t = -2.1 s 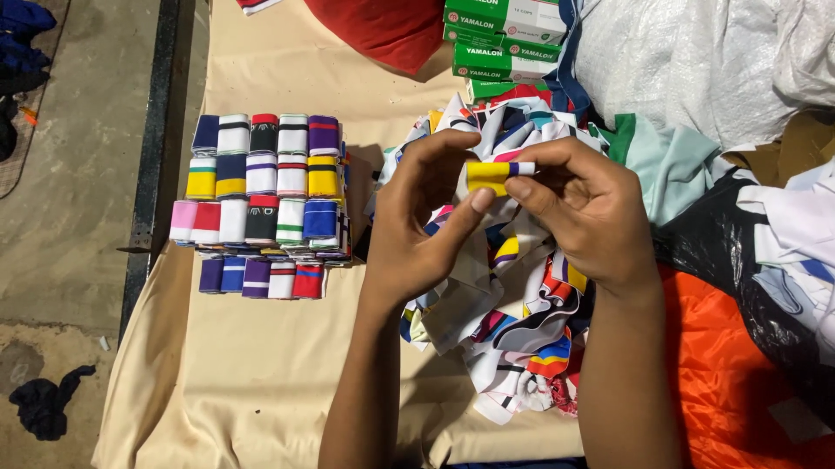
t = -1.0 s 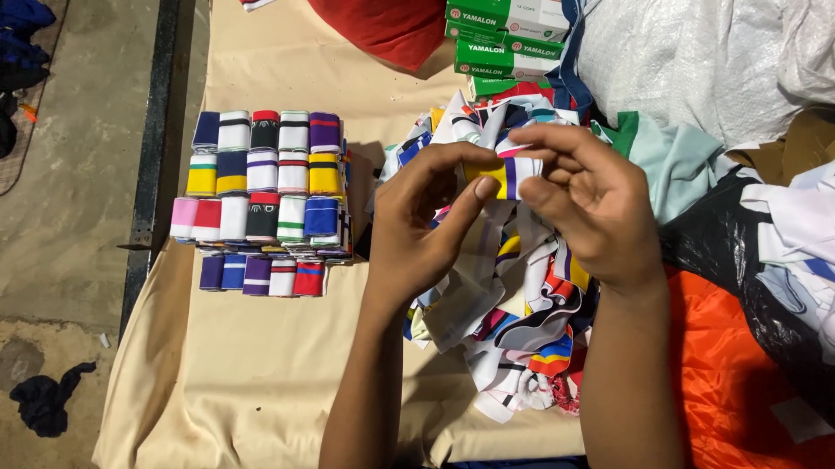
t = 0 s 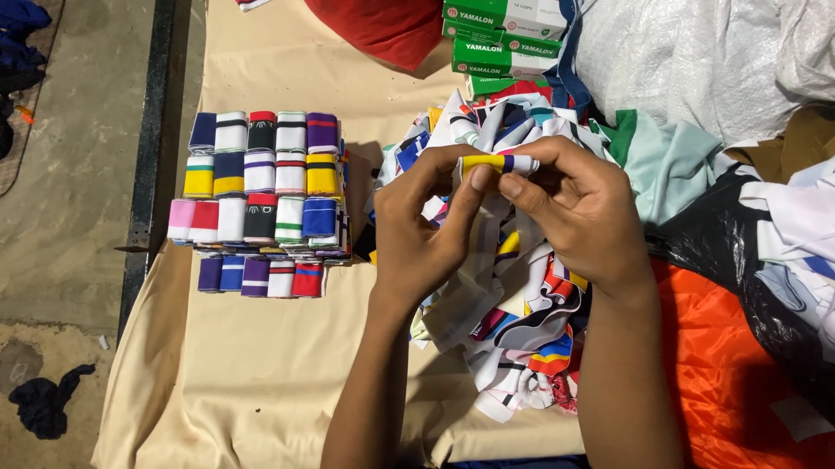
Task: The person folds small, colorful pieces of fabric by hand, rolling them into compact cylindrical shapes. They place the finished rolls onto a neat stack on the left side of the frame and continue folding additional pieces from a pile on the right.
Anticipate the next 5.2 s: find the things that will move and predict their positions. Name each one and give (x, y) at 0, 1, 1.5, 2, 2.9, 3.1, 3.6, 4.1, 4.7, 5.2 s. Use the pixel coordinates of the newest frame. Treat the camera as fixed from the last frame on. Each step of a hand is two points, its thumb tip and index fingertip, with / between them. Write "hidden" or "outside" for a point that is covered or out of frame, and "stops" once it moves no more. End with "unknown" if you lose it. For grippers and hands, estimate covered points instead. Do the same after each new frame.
yellow, purple and white striped fabric strip: (497, 165) (469, 155) (473, 160) (488, 176) (494, 166) (498, 168) (493, 192) (498, 172) stops
left hand: (483, 172)/(485, 164) (467, 164)/(472, 145) (467, 169)/(470, 135) (453, 169)/(473, 151) (476, 180)/(472, 162) (479, 187)/(477, 161) (441, 192)/(487, 174) (483, 189)/(472, 136) (471, 184)/(487, 167) (479, 182)/(485, 167)
right hand: (504, 181)/(504, 164) (486, 170)/(457, 145) (491, 170)/(485, 171) (512, 177)/(505, 161) (508, 184)/(514, 156) (518, 180)/(519, 153) (555, 195)/(518, 170) (506, 182)/(510, 156) (519, 188)/(519, 163) (540, 177)/(519, 116)

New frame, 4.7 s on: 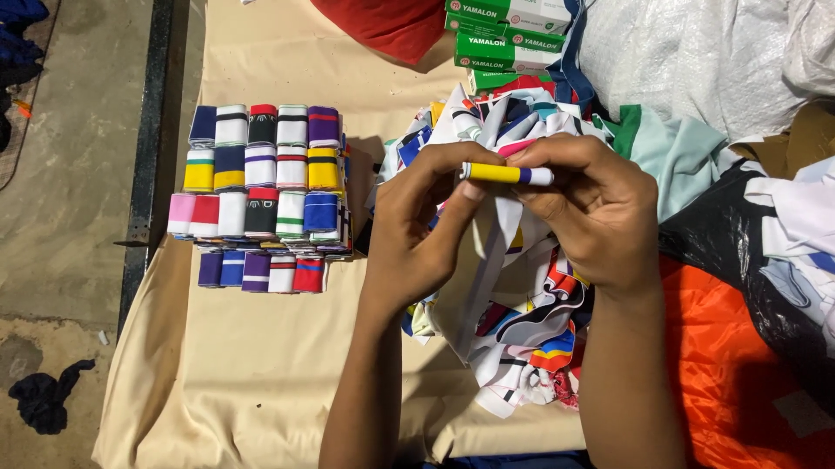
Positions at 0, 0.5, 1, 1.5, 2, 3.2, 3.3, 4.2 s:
yellow, purple and white striped fabric strip: (505, 175) (502, 170) (499, 156) (500, 158) (501, 159) (464, 155) (461, 154) (498, 173)
left hand: (477, 180)/(492, 162) (485, 177)/(491, 163) (488, 169)/(493, 153) (484, 171)/(485, 154) (490, 177)/(491, 154) (454, 148)/(446, 124) (450, 148)/(442, 121) (479, 186)/(486, 156)
right hand: (523, 184)/(524, 160) (547, 173)/(525, 111) (515, 170)/(513, 150) (518, 175)/(520, 152) (519, 173)/(524, 153) (470, 198)/(490, 98) (474, 193)/(495, 97) (536, 177)/(533, 148)

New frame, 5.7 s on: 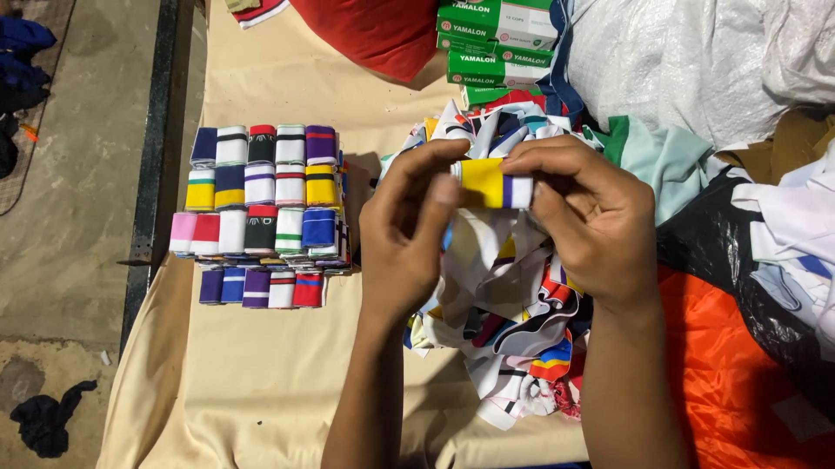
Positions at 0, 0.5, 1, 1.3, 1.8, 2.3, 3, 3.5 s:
yellow, purple and white striped fabric strip: (492, 185) (477, 188) (495, 177) (497, 188) (487, 168) (496, 179) (489, 178) (502, 180)
left hand: (447, 179)/(461, 149) (499, 204)/(469, 116) (480, 189)/(479, 166) (457, 191)/(467, 152) (472, 182)/(460, 152) (479, 189)/(479, 166) (475, 186)/(469, 169) (483, 197)/(483, 172)
right hand: (537, 184)/(510, 171) (500, 198)/(495, 169) (512, 196)/(512, 163) (523, 192)/(513, 175) (505, 181)/(497, 158) (514, 196)/(510, 163) stops

